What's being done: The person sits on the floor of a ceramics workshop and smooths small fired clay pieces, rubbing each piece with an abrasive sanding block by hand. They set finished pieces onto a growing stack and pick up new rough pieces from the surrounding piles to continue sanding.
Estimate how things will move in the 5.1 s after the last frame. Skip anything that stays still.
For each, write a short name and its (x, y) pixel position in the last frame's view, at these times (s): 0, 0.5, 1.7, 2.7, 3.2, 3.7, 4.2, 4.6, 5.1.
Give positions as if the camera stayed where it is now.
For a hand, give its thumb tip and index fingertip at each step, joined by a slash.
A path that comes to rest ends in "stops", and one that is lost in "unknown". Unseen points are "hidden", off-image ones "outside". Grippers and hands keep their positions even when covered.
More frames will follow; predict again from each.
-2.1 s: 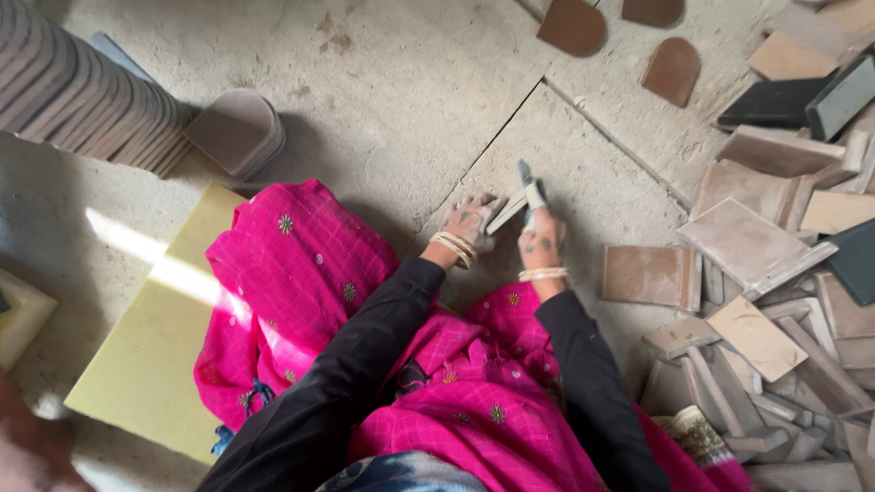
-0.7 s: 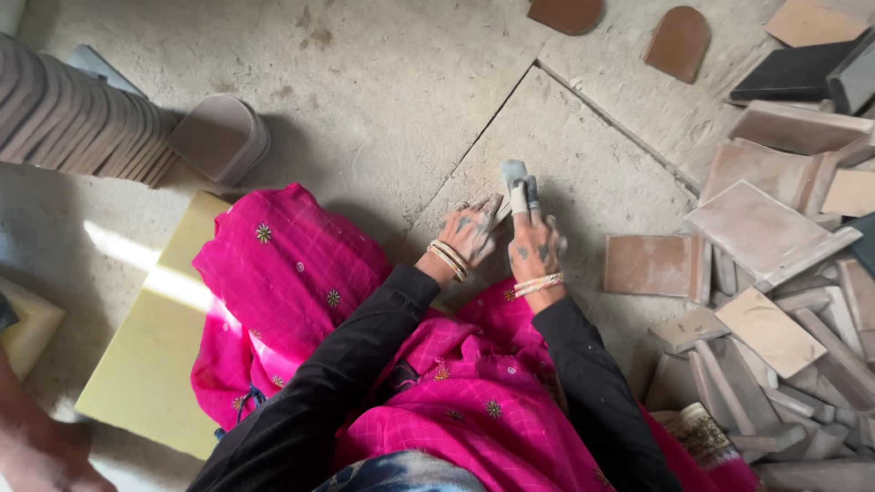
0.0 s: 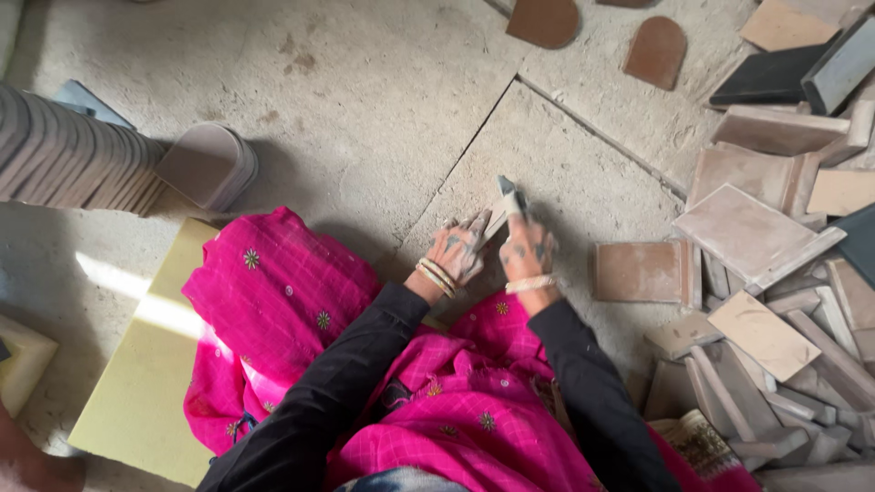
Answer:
small gray sanding pad: (507, 189) (504, 184) (489, 185) (513, 194) (521, 195) (522, 200) (504, 185) (514, 186) (487, 173)
left hand: (486, 252)/(488, 216) (483, 249)/(485, 209) (480, 240)/(493, 207) (495, 246)/(500, 212) (498, 253)/(509, 206) (500, 243)/(500, 207) (486, 236)/(492, 184) (498, 226)/(499, 208) (481, 219)/(485, 204)
right hand: (515, 234)/(513, 213) (518, 226)/(519, 211) (503, 235)/(496, 205) (517, 254)/(512, 212) (528, 242)/(528, 220) (538, 243)/(532, 227) (497, 244)/(503, 217) (505, 235)/(508, 198) (489, 241)/(491, 203)

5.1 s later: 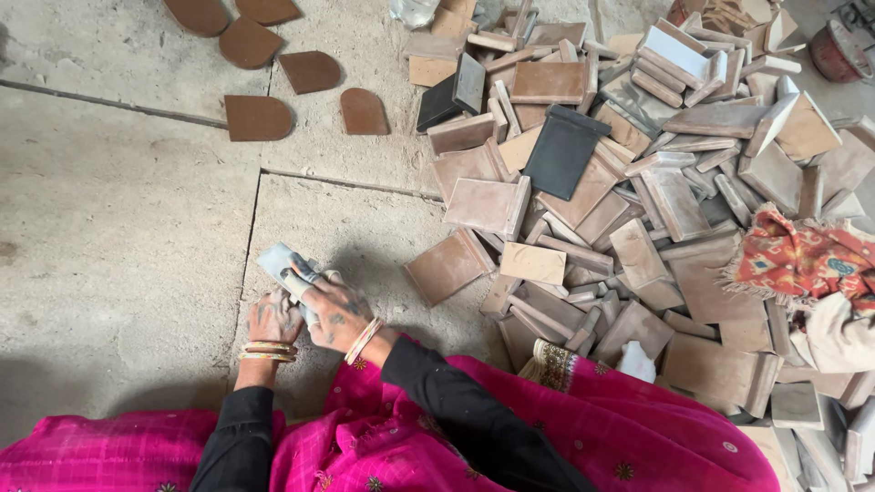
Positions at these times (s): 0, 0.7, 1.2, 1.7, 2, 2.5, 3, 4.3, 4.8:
arch-shaped clay tile: (301, 301) (307, 295) (315, 307) (308, 304) (306, 306) (319, 311) (307, 308) (303, 291) (311, 292)
small gray sanding pad: (279, 261) (285, 265) (299, 263) (295, 258) (289, 273) (303, 261) (299, 272) (304, 267) (295, 265)
left hand: (302, 304)/(299, 288) (326, 306)/(313, 275) (332, 323)/(314, 285) (321, 315)/(306, 288) (314, 330)/(301, 293) (334, 323)/(324, 307) (320, 322)/(312, 305) (309, 313)/(300, 272) (334, 294)/(317, 276)
right hand: (316, 317)/(298, 285) (306, 288)/(297, 259) (305, 281)/(303, 259) (310, 279)/(307, 260) (300, 278)/(300, 270) (308, 287)/(306, 259) (322, 293)/(308, 263) (329, 292)/(305, 262) (301, 288)/(307, 269)

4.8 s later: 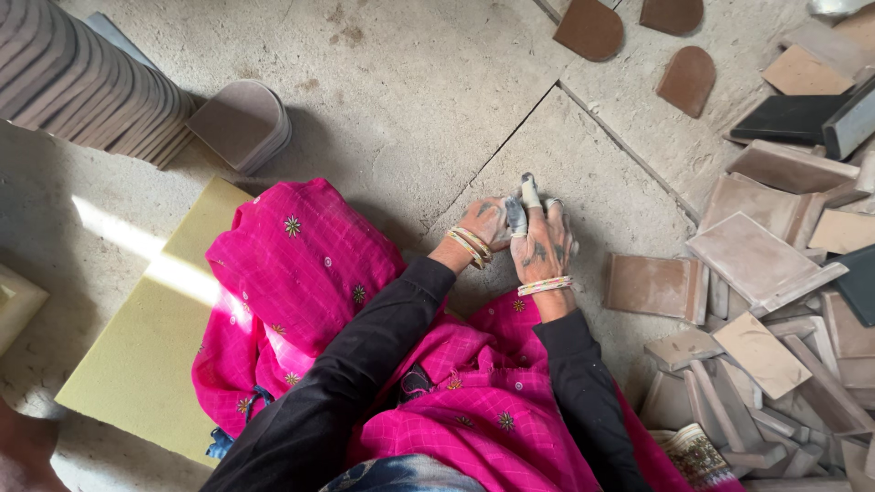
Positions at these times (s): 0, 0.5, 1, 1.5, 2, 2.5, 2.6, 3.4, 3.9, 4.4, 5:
arch-shaped clay tile: (507, 215) (509, 222) (506, 222) (502, 223) (497, 227) (497, 217) (502, 211) (499, 219) (500, 223) (505, 215) (488, 227)
small gray sanding pad: (526, 187) (530, 185) (528, 180) (521, 180) (512, 185) (526, 180) (555, 189) (503, 219) (511, 212) (542, 192) (512, 206)
left hand: (524, 230)/(521, 205) (516, 239)/(513, 222) (511, 241)/(513, 214) (499, 243)/(503, 221) (494, 245)/(499, 219) (489, 236)/(497, 213) (492, 234)/(502, 211) (503, 244)/(500, 217) (492, 250)/(486, 236) (488, 238)/(492, 218) (485, 246)/(479, 238)
right hand: (519, 209)/(530, 197) (521, 209)/(534, 194) (526, 193)/(532, 183) (520, 194)/(524, 187) (518, 207)/(522, 203) (521, 201)/(526, 194) (540, 202)/(540, 200) (513, 248)/(507, 213) (519, 246)/(513, 211) (528, 241)/(528, 218) (520, 243)/(515, 217)

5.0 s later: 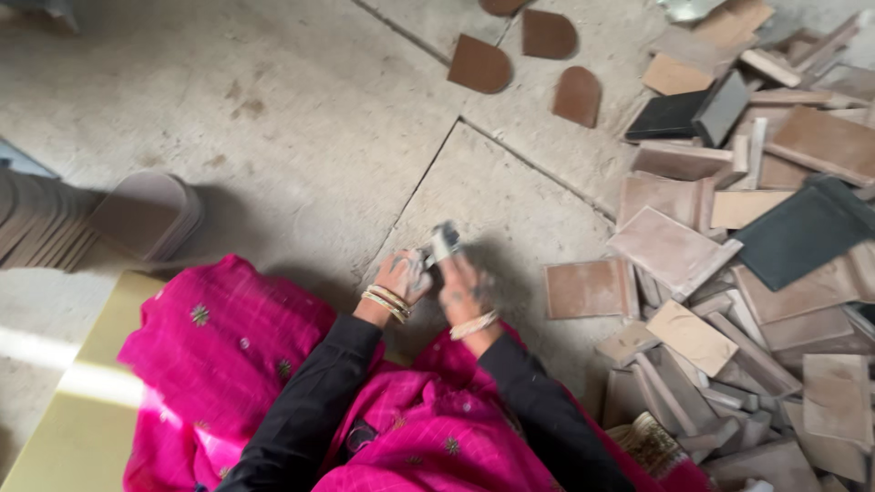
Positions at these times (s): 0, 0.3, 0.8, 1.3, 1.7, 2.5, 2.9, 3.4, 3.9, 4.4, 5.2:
arch-shaped clay tile: (429, 260) (429, 249) (426, 263) (439, 250) (438, 252) (431, 258) (422, 245) (424, 246) (459, 246) (450, 249) (423, 238)
small gray sanding pad: (446, 236) (453, 224) (441, 237) (463, 226) (442, 238) (459, 242) (450, 225) (448, 226) (485, 230) (474, 239) (450, 219)
left hand: (430, 279)/(423, 272) (426, 270)/(423, 252) (436, 267)/(434, 242) (439, 269)/(438, 243) (442, 267)/(439, 251) (413, 253)/(421, 227) (431, 257)/(423, 241) (432, 257)/(430, 242) (447, 259)/(444, 242) (444, 261)/(435, 238) (441, 256)/(433, 237)
right hand: (460, 271)/(451, 246) (458, 267)/(449, 241) (453, 260)/(446, 248) (462, 266)/(455, 242) (459, 274)/(448, 241) (451, 275)/(451, 249) (446, 264)/(445, 220) (441, 264)/(440, 226) (478, 261)/(474, 234) (475, 269)/(472, 243) (450, 254)/(446, 218)

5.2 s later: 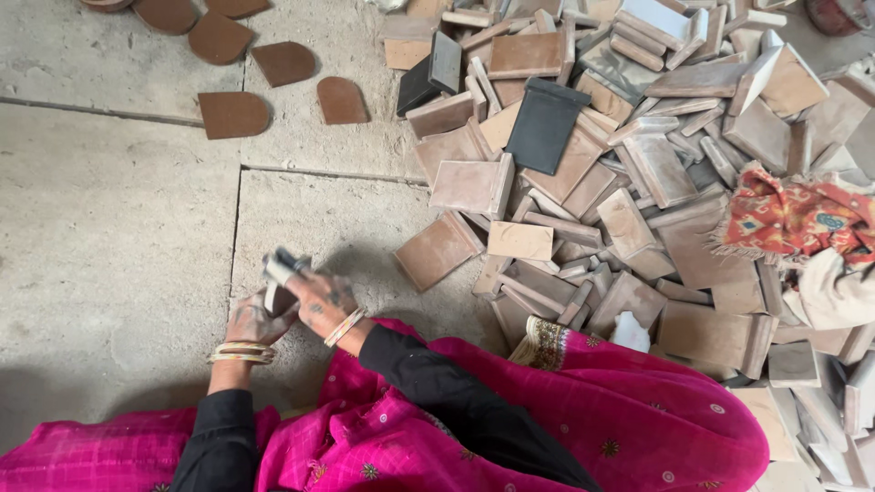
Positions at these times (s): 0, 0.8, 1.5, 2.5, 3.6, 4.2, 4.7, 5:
arch-shaped clay tile: (276, 294) (298, 293) (301, 297) (303, 288) (256, 288) (258, 274) (245, 278) (238, 275)
small gray sanding pad: (283, 262) (325, 262) (310, 277) (312, 262) (271, 290) (232, 260) (216, 274) (211, 259)
left hand: (302, 300)/(286, 288) (308, 304)/(295, 296) (309, 317)/(300, 301) (310, 308)/(301, 266) (183, 279)/(251, 246) (210, 265)/(255, 228) (194, 274)/(234, 226) (190, 270)/(230, 222)
right hand: (303, 292)/(278, 264) (334, 289)/(324, 273) (326, 300)/(305, 278) (336, 303)/(318, 280) (270, 321)/(264, 285) (237, 320)/(225, 274) (205, 333)/(203, 272) (202, 336)/(201, 273)

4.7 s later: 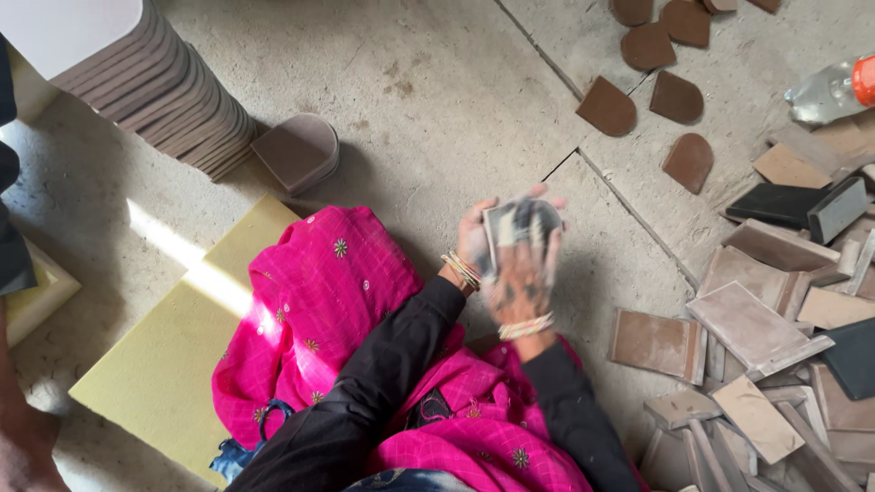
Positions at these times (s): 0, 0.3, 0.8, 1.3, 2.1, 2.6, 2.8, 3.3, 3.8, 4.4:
arch-shaped clay tile: (520, 232) (520, 227) (520, 220) (520, 217) (520, 208) (512, 213) (508, 202) (510, 189) stops
small gray sanding pad: (521, 217) (527, 205) (503, 225) (534, 199) (537, 180) (550, 196) (522, 227) (516, 223) (520, 224) (531, 224)
left hand: (498, 201)/(549, 192) (500, 197)/(551, 189) (488, 192)/(541, 180) (498, 194)/(534, 183) (492, 190)/(530, 183) (467, 178)/(518, 164) (456, 175)/(518, 156) (451, 166)/(515, 140) (463, 174)/(505, 141) (454, 172)/(498, 141)
right hand: (479, 248)/(511, 207) (475, 248)/(508, 206) (474, 249)/(508, 205) (492, 231)/(522, 195) (491, 226)/(524, 182) (502, 231)/(535, 192) (492, 254)/(532, 211) (502, 247)/(521, 214) (492, 253)/(527, 215) (509, 258)/(527, 230)

